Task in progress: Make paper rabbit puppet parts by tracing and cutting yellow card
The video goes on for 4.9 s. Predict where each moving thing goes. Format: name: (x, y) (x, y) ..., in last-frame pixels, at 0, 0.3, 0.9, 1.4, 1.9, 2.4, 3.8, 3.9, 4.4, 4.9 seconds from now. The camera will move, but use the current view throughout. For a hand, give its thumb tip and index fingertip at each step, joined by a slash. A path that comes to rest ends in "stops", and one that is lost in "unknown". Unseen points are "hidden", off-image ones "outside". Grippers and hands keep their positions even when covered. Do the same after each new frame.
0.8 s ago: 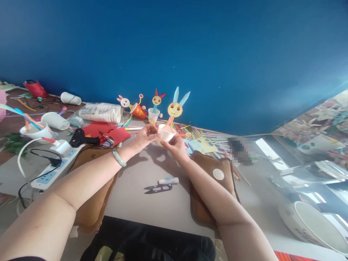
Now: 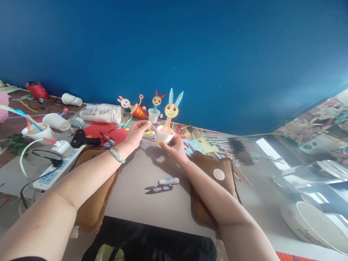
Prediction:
paper cup rabbit puppet with blue ears and yellow face: (167, 125) (168, 125) (171, 123) (164, 123) (139, 112) stops
white glue stick: (169, 181) (169, 181) (169, 181) (169, 181) (169, 181) (169, 181) (169, 181) (169, 181) (169, 181) (166, 171)
left hand: (153, 122)/(152, 126) (153, 122)/(151, 124) (159, 134)/(158, 130) (162, 137)/(163, 132) (146, 124)/(143, 121) (141, 123)/(137, 120) (140, 138)/(137, 136) (144, 149)/(143, 145) (162, 197)/(160, 187) (161, 177)/(161, 173)
right hand: (160, 142)/(166, 144) (160, 143)/(167, 145) (162, 139)/(167, 138) (159, 142)/(162, 137) (164, 141)/(164, 132) (166, 140)/(165, 132) (167, 140)/(164, 135) (166, 140)/(164, 136) (165, 141)/(162, 141) (164, 142)/(162, 142)

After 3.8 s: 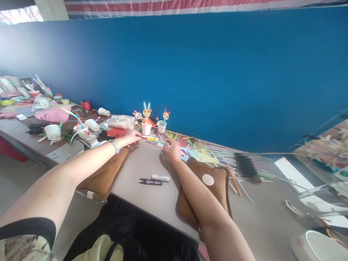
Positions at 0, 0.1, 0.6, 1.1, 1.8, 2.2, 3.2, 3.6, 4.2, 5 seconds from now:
white glue stick: (160, 178) (160, 178) (160, 178) (160, 169) (156, 159) (155, 143) (152, 142) stops
left hand: (144, 140)/(142, 138) (145, 148)/(145, 145) (152, 187)/(152, 178) (156, 173)/(156, 169) (157, 163)/(156, 156) (157, 145)/(158, 146) (155, 143)/(157, 143) (155, 144)/(150, 145) (155, 144)/(154, 145) (153, 141)/(152, 143)
right hand: (166, 144)/(165, 141) (166, 144)/(165, 142) (165, 146)/(163, 146) (164, 146)/(162, 146) (159, 162)/(160, 161) (153, 149)/(156, 149) (149, 150)/(153, 148) (148, 149)/(158, 145) (150, 148)/(160, 147) (148, 149)/(156, 148)

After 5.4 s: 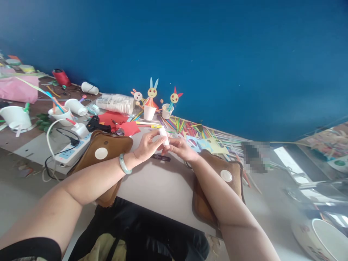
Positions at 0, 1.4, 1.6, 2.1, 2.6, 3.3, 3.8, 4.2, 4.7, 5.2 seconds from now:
left hand: (167, 136)/(167, 140) (169, 140)/(168, 138) (170, 141)/(168, 137) stops

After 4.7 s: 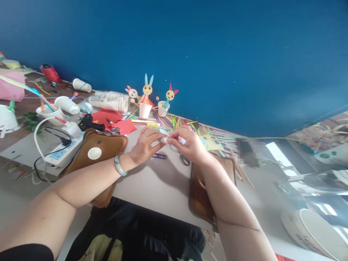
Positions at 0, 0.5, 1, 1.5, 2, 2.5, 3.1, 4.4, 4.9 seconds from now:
white glue stick: (164, 140) (164, 138) (164, 138) (164, 140) (164, 139) (163, 138) (158, 134) (154, 133) (152, 133)
left hand: (166, 142)/(165, 139) (166, 141)/(165, 137) (166, 141)/(165, 138) (166, 143)/(166, 139) (167, 142)/(165, 138) (166, 141)/(165, 138) (162, 132)/(160, 139) (161, 130)/(154, 134) (157, 127)/(152, 131)
right hand: (167, 138)/(170, 141) (169, 136)/(173, 141) (170, 136)/(173, 139) (166, 138)/(169, 141) (168, 137)/(170, 141) (173, 133)/(172, 140) (166, 134)/(171, 138) (158, 140)/(161, 146) (204, 142)/(204, 149)

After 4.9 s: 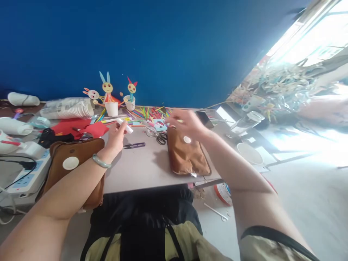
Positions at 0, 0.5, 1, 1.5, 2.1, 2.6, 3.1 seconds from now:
white glue stick: (125, 126) (149, 148) (134, 129) (132, 128) (134, 129) (136, 130) (131, 128)
left hand: (127, 119)/(125, 125) (153, 153)/(153, 151) (139, 128)/(137, 132) (136, 131)/(136, 128) (136, 132)/(138, 129) (137, 133)/(140, 129) (131, 131)/(132, 127)
right hand: (165, 118)/(168, 125) (227, 202)/(225, 196) (151, 122)/(151, 120) (142, 121)/(142, 119) (135, 124)/(137, 123) (134, 127)/(136, 127) (142, 134)/(140, 130)

